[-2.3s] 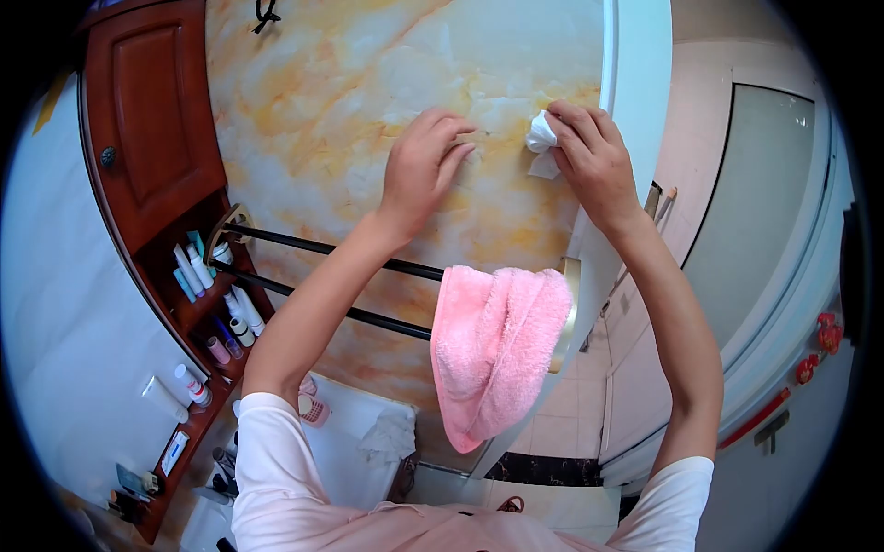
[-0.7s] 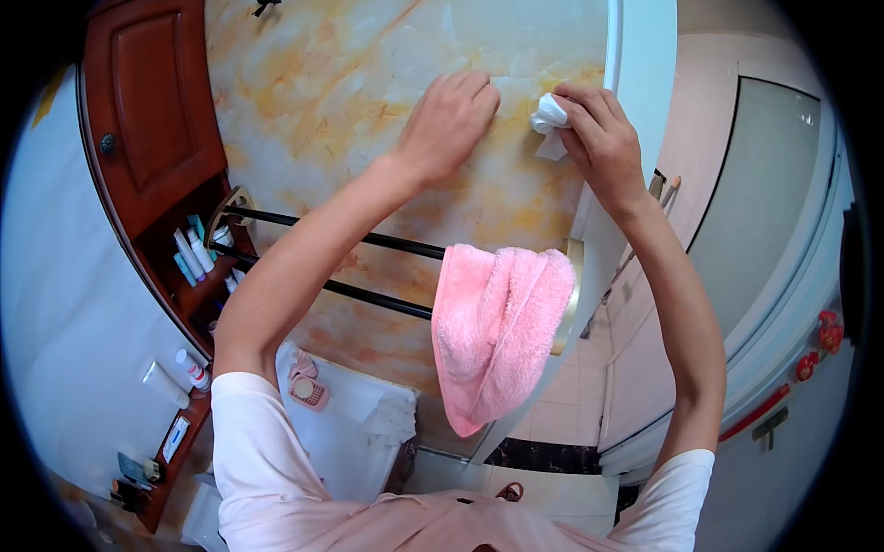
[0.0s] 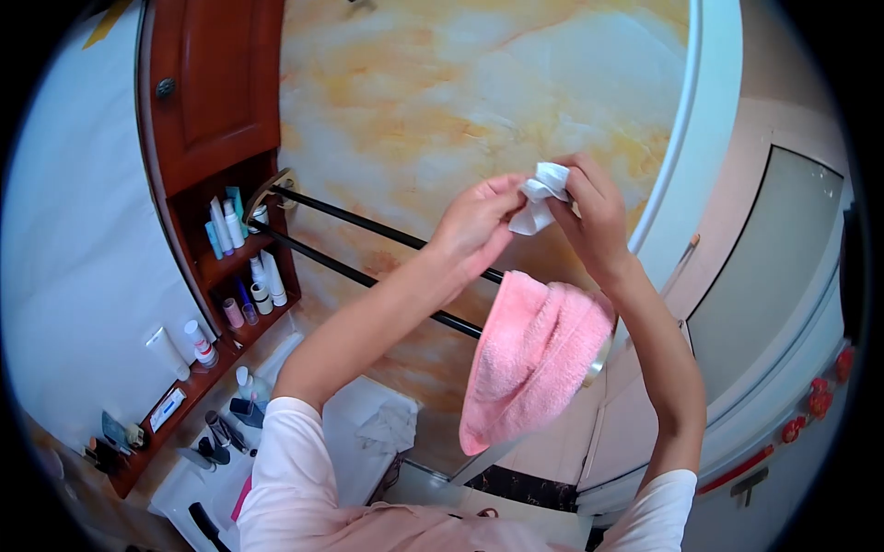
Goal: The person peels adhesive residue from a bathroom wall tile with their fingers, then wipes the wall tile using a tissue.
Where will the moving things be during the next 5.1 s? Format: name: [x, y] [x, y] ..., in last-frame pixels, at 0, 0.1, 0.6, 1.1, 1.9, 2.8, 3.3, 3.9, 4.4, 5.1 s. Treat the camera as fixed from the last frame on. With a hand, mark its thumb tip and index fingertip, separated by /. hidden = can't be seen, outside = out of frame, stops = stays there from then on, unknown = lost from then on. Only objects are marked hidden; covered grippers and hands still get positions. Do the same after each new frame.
crumpled white tissue: [543, 190] [541, 189] [566, 125] [560, 126] stops
left hand: [524, 179]/[541, 179] [516, 186]/[539, 180] [405, 129]/[405, 127] [419, 137]/[419, 130] [413, 132]/[408, 127] [419, 125]/[419, 116] [421, 130]/[418, 123] stops
right hand: [547, 194]/[557, 180] [547, 193]/[556, 182] [572, 133]/[581, 121] [567, 132]/[572, 115] stops

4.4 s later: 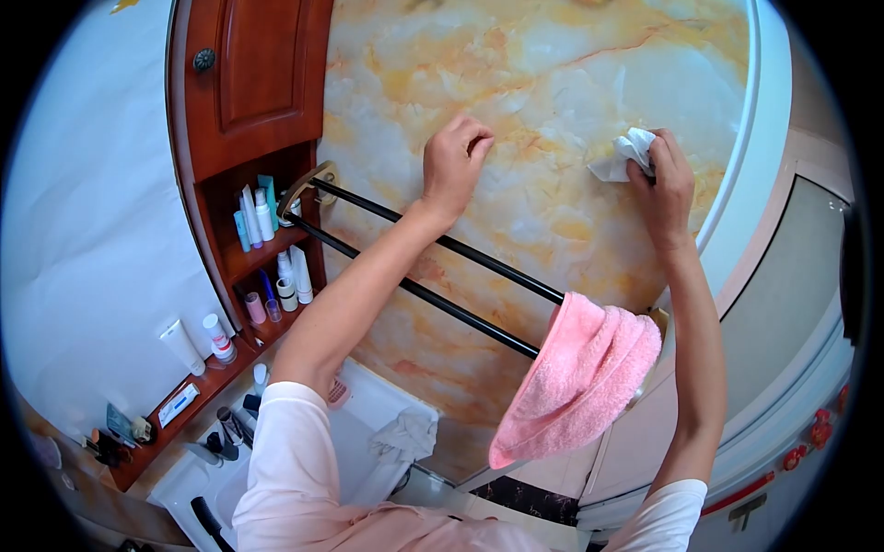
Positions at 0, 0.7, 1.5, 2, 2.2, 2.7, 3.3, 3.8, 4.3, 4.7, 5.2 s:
crumpled white tissue: [627, 153] [628, 154] [591, 199] [603, 205] [603, 210] [656, 50] stops
left hand: [488, 139]/[486, 135] [489, 137]/[485, 136] [567, 192]/[579, 185] [551, 214]/[562, 180] [471, 97]/[472, 78] [457, 78]/[454, 71] [455, 78]/[455, 70] [452, 81]/[454, 70] [442, 82]/[440, 81] [493, 101]/[500, 94] [493, 98]/[513, 92]
right hand: [633, 159]/[643, 146] [635, 160]/[644, 147] [586, 210]/[586, 186] [597, 213]/[598, 198] [599, 217]/[599, 203] [654, 59]/[664, 48] [656, 48]/[667, 33] [652, 50]/[663, 34] [654, 50]/[664, 36] [656, 51]/[663, 34] [657, 57]/[666, 46]

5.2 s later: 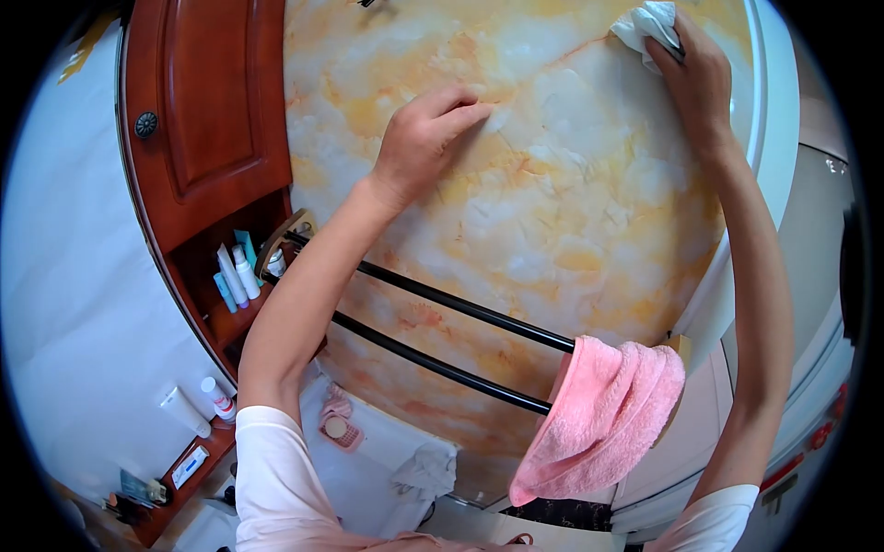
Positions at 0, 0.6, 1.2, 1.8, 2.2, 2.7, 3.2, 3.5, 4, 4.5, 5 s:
crumpled white tissue: [646, 28] [645, 28] [642, 29] [642, 31] [640, 39] [642, 37] [641, 43] [640, 70] [553, 320] [526, 402] [565, 407]
left hand: [467, 119]/[489, 109] [473, 123]/[478, 116] [485, 112]/[481, 107] [470, 124]/[476, 113] [479, 121]/[485, 115] [479, 117]/[481, 109] [457, 133]/[450, 129] [460, 171]/[463, 166] [536, 362]/[536, 342] [509, 423]/[511, 410] [505, 445]/[504, 427]
right hand: [654, 42]/[662, 28] [653, 44]/[664, 30] [655, 41]/[663, 26] [654, 44]/[664, 30] [652, 43]/[662, 29] [653, 44]/[663, 30] [653, 40]/[662, 27] [638, 87]/[632, 65] [546, 324]/[533, 306] [539, 409]/[527, 381] [570, 405]/[564, 384]

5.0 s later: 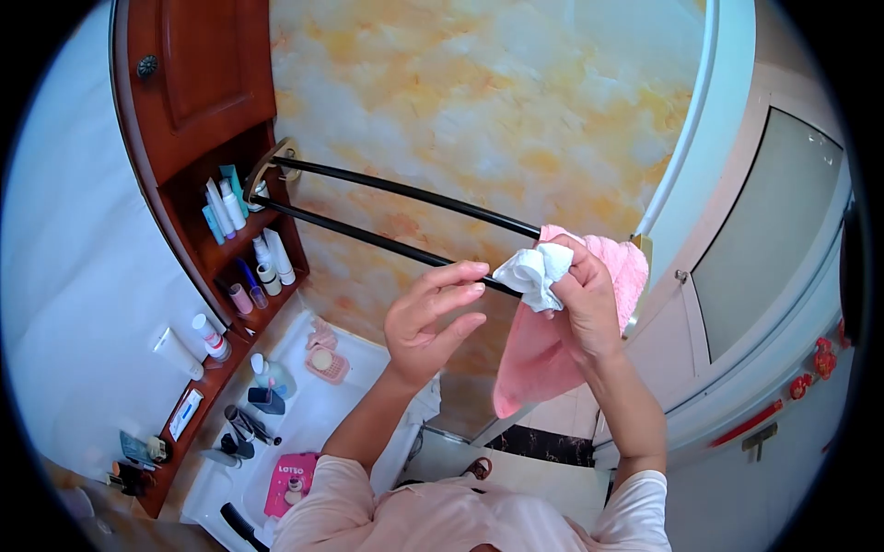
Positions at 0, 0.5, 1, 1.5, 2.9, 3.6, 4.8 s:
crumpled white tissue: [536, 273] [609, 191] [605, 199] stops
left hand: [485, 314]/[482, 288] [381, 110]/[379, 106] [382, 113]/[382, 98] [387, 99]/[383, 94] [389, 96]/[384, 92] [582, 190]/[582, 181] [368, 109]/[370, 92]
right hand: [541, 271]/[533, 252] [614, 189]/[610, 183] [611, 197]/[604, 191] [608, 198]/[603, 190] [607, 198]/[600, 191] [599, 199]/[594, 189] [608, 200]/[608, 198]

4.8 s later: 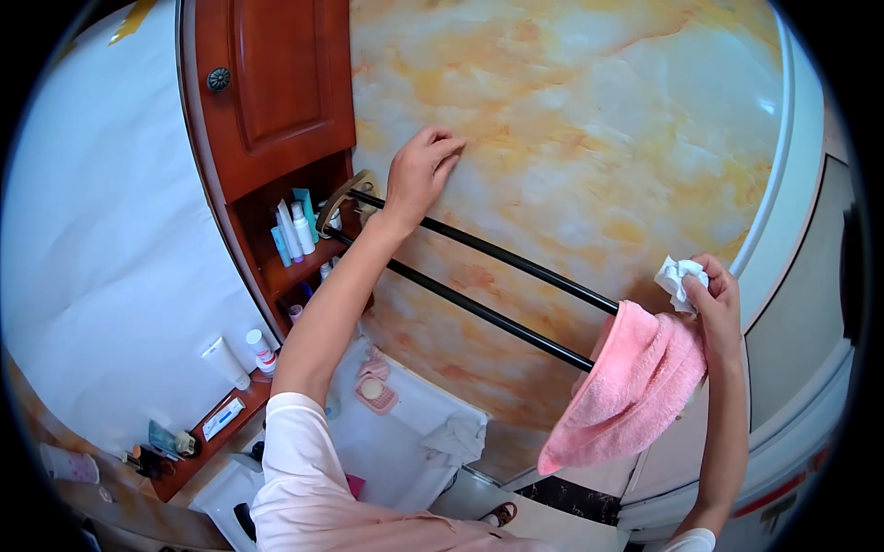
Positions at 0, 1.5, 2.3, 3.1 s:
left hand: [454, 155]/[458, 138] [451, 153]/[446, 149] [458, 148]/[456, 144] [573, 234]/[580, 222]

